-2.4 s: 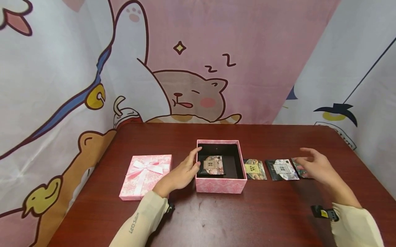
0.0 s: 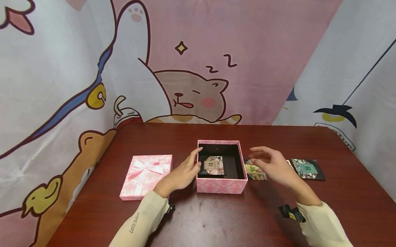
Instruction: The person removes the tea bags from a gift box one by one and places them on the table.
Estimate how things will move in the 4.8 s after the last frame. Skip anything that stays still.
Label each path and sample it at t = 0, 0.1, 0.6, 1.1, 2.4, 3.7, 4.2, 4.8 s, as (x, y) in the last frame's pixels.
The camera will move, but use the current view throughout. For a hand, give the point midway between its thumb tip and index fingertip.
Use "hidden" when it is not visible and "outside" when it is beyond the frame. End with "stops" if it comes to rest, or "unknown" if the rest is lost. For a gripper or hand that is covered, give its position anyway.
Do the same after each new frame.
right hand: (255, 155) (253, 156) (251, 155) (238, 158) (217, 160) (217, 159) (213, 159) (217, 157)

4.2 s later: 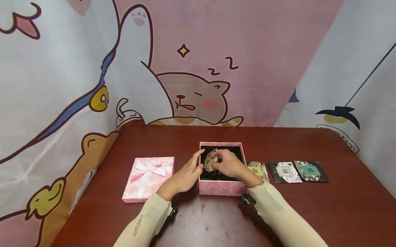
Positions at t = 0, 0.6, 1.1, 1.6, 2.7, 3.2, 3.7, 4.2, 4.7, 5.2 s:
black tea bag with peach floral label: (210, 162) (213, 160) (214, 160) (216, 159) (221, 159) (224, 160) (227, 162) (230, 164) (235, 166) (243, 168)
right hand: (216, 161) (220, 159) (221, 159) (223, 159) (231, 159) (235, 159) (239, 161) (244, 163) (249, 165) (258, 167)

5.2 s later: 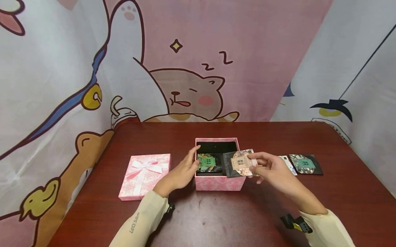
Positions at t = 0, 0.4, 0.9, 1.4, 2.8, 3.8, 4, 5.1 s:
black tea bag with peach floral label: (238, 164) (248, 165) (254, 169) (260, 171) (272, 188) (273, 190) (273, 191) (265, 191)
right hand: (254, 163) (263, 164) (269, 167) (273, 170) (285, 187) (287, 190) (292, 189) (286, 175)

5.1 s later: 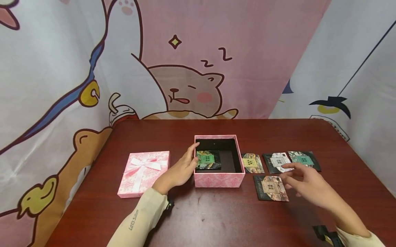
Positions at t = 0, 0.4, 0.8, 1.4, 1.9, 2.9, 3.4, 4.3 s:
right hand: (285, 172) (262, 162) (242, 156) (231, 156) (230, 156) (223, 154) (217, 153) (214, 155)

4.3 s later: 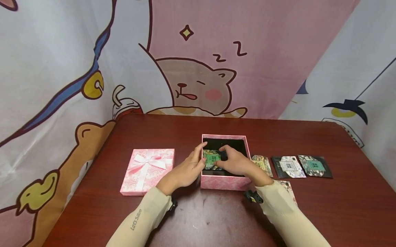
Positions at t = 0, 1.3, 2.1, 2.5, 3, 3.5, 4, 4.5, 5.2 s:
black tea bag with bright green label: (213, 160) (212, 158) (212, 158) (212, 157) (216, 156) (220, 156) (225, 156) (227, 157) (233, 159)
right hand: (222, 157) (221, 157) (222, 153) (223, 153) (228, 151) (233, 152) (240, 152) (242, 152) (249, 153)

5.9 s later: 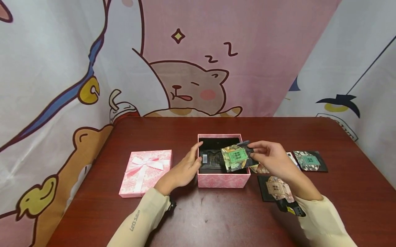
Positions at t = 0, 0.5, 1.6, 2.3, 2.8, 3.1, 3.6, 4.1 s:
black tea bag with bright green label: (238, 156) (248, 157) (265, 161) (279, 165) (286, 168) (292, 171) (299, 172) (304, 178)
right hand: (254, 151) (265, 151) (284, 154) (297, 158) (304, 161) (309, 164) (317, 166) (323, 170)

